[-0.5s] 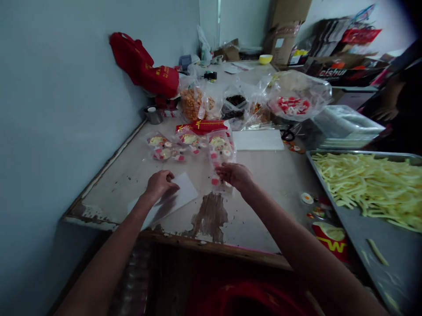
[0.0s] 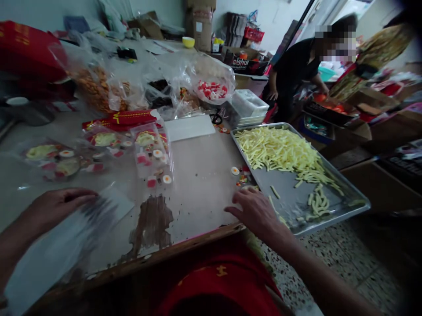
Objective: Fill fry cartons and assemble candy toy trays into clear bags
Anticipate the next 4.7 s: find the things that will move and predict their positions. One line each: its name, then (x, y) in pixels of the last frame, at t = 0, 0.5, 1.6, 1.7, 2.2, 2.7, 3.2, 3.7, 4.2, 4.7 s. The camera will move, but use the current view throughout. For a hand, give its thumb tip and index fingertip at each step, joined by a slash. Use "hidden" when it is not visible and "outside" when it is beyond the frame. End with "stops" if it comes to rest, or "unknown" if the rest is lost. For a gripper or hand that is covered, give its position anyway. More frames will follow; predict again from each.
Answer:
candy toy tray with red fry carton: (247, 188) (220, 191) (171, 168) (171, 172) (171, 176) (172, 185) (174, 205) (159, 221) (166, 219) (169, 217)
clear plastic bag: (89, 224) hidden (141, 218) (139, 222) (139, 217) (133, 235) (126, 230) (127, 233) (157, 223) (170, 217)
right hand: (225, 207)/(232, 206) (227, 207)/(211, 196) (170, 178)/(160, 145) (173, 179)/(161, 148) (176, 187)/(164, 156) (178, 197)/(168, 166) (181, 215)/(161, 187) (152, 244)/(153, 205) (181, 234)/(178, 205) (186, 229)/(191, 193)

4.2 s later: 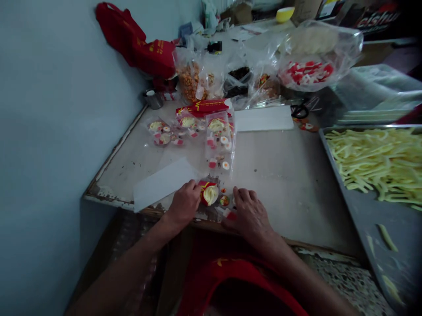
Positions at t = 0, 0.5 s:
clear plastic bag: (211, 197) (224, 197)
left hand: (196, 193)/(199, 191) (214, 191)/(216, 192)
right hand: (228, 216)/(232, 190) (236, 213)/(248, 184)

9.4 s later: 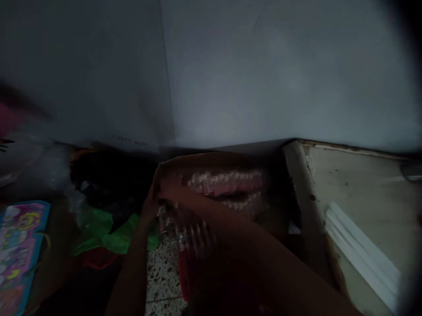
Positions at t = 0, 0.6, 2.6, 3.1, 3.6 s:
cardboard box of packed trays: (211, 197) (211, 199) (205, 209) (207, 206) (209, 201)
left hand: (164, 192)/(159, 182) (197, 159)/(199, 165) (241, 167)/(242, 181) (173, 165)/(165, 158) (163, 171)/(165, 167)
right hand: (159, 196)/(161, 191) (306, 221)/(298, 211) (323, 271)/(312, 260) (323, 279)/(310, 261) (324, 275)/(313, 263)

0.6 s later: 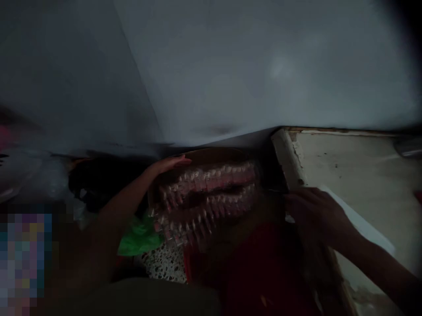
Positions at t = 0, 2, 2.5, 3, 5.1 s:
stack of flat clear bags: (359, 224) (359, 224) (359, 224) (359, 224) (368, 235)
cardboard box of packed trays: (206, 195) (200, 205) (203, 202) (205, 197) (352, 305)
left hand: (187, 157)/(192, 163) (232, 160)/(234, 174) (165, 164)/(157, 158) (156, 172)/(159, 168) (374, 243)/(392, 218)
right hand: (295, 206)/(287, 197) (315, 253)/(304, 244) (316, 262)/(303, 245) (317, 258)/(306, 247) outside

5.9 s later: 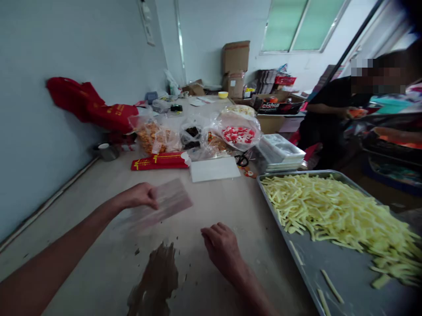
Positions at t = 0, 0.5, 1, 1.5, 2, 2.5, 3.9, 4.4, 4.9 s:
stack of flat clear bags: (162, 204) (204, 167) (227, 170) (231, 171) stops
stack of clear plastic trays: hidden hidden hidden hidden hidden hidden (83, 258) (71, 257) (52, 261)
left hand: (156, 208)/(149, 205) (205, 166)/(201, 163) (234, 164)/(238, 150) (208, 174)/(210, 169) (173, 165)/(175, 152) (182, 157)/(182, 152) (52, 259)/(57, 266) outside (28, 250)/(38, 261)
right hand: (207, 235)/(203, 236) (200, 238)/(204, 242) (195, 242)/(201, 247) (206, 241)/(200, 243) (211, 230)/(205, 228) (210, 229)/(212, 233) (60, 278)/(104, 215) (38, 275)/(74, 239) unknown

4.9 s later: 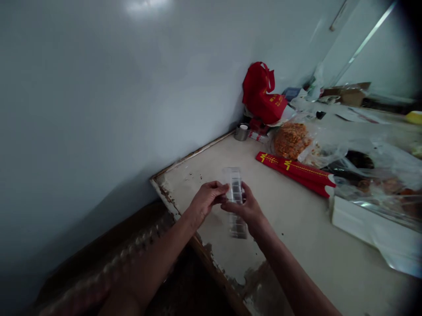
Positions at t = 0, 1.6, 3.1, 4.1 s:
stack of clear plastic trays: (235, 202) (298, 258) outside hidden
left hand: (232, 185)/(222, 192) (297, 234)/(276, 235) outside outside

